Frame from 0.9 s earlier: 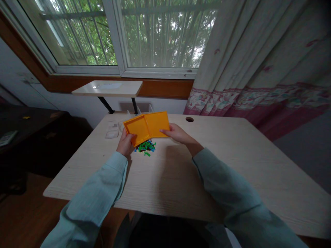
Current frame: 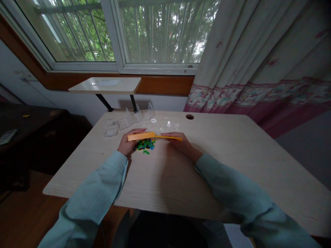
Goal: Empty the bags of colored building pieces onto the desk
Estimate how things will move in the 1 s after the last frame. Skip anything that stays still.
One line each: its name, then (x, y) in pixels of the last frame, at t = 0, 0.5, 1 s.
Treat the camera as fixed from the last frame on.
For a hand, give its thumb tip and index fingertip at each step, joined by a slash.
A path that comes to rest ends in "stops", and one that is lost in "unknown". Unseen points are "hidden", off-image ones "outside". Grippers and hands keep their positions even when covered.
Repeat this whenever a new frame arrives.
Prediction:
orange hinged plastic case: (154, 136) (148, 118) (149, 123)
left hand: (142, 138)/(143, 133) (135, 129)/(128, 120) (133, 128)/(135, 128)
right hand: (167, 138)/(162, 136) (165, 117)/(164, 115) (164, 113)/(163, 111)

